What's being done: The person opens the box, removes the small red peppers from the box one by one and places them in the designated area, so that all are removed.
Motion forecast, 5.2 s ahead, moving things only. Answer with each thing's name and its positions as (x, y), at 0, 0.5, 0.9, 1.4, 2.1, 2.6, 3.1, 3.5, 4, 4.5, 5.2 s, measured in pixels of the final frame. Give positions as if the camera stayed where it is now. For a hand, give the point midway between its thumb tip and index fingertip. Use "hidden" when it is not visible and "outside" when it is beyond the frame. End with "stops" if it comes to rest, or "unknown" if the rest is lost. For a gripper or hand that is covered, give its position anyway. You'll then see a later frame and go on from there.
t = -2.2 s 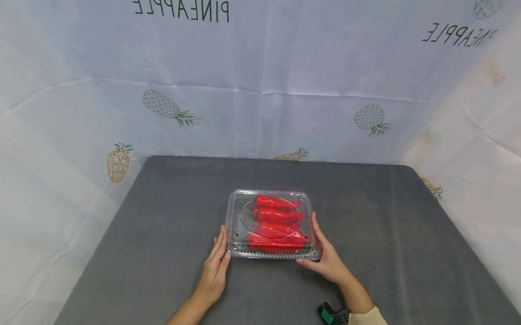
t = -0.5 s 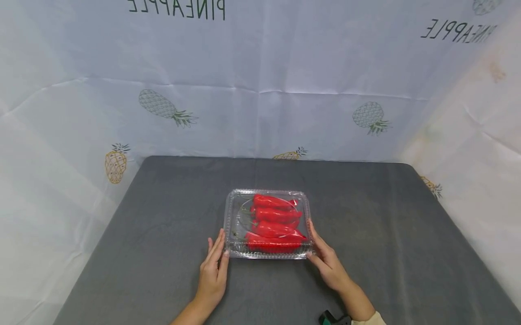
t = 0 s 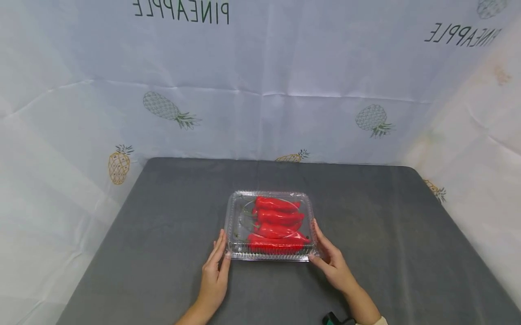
clear plastic clamshell box: (271, 226) (271, 226) (272, 223) (271, 211) stops
left hand: (227, 248) (228, 246) (227, 219) (230, 189) (227, 193) (231, 222) (231, 229) unknown
right hand: (313, 242) (314, 241) (319, 219) (305, 190) (301, 190) (301, 190) (295, 185) (275, 201) (268, 203) stops

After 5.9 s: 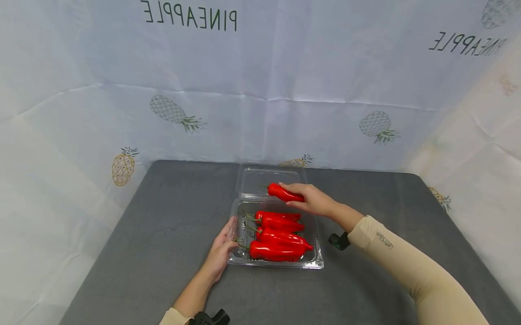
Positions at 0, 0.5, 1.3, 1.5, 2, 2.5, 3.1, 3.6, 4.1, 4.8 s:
red pepper: (285, 193) (300, 187) (324, 183) (325, 182) (322, 187) (320, 190) stops
right hand: (285, 197) (302, 190) (326, 185) (329, 184) (325, 190) (319, 195) (321, 194) (314, 191) (289, 210) (277, 221)

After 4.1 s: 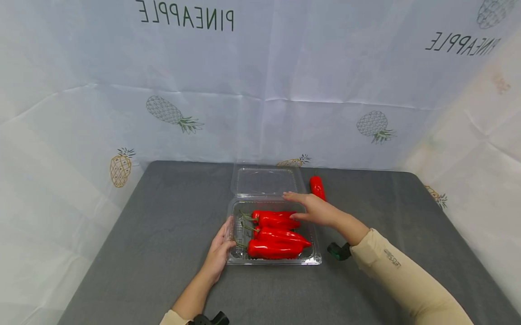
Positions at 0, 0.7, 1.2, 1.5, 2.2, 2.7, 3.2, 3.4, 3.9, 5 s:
red pepper: (278, 223) (277, 221) (276, 221) (275, 221) (275, 221) (275, 219) (276, 212) (278, 209) (286, 207) (328, 189)
right hand: (288, 210) (275, 222) (274, 223) (273, 223) (271, 224) (271, 223) (271, 216) (274, 214) (283, 209) (331, 194)

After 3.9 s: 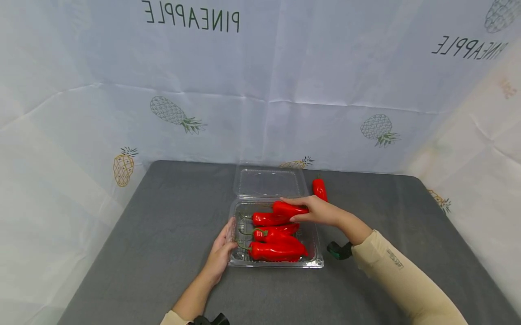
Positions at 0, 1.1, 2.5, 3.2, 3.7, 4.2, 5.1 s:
red pepper: (289, 209) (332, 192) (342, 192) (339, 192) (339, 193) (341, 201) (341, 201)
right hand: (286, 211) (335, 197) (345, 195) (342, 197) (340, 198) (346, 195) (305, 218)

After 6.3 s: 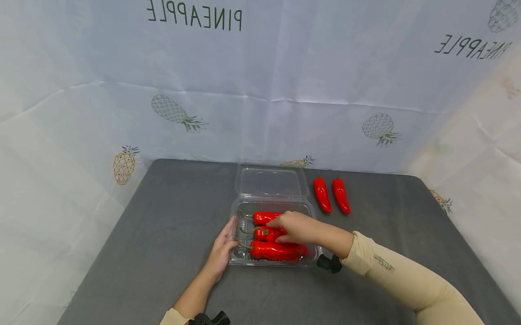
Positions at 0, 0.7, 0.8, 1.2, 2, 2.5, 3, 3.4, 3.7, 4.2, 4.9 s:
red pepper: (282, 237) (282, 237) (282, 235) (283, 230) (293, 221) (295, 219) (308, 216) (320, 210) (329, 208) (348, 199) (365, 193)
right hand: (272, 238) (272, 238) (272, 237) (268, 228) (281, 211) (287, 213) (302, 208) (317, 203) (329, 200) (353, 192) (372, 186)

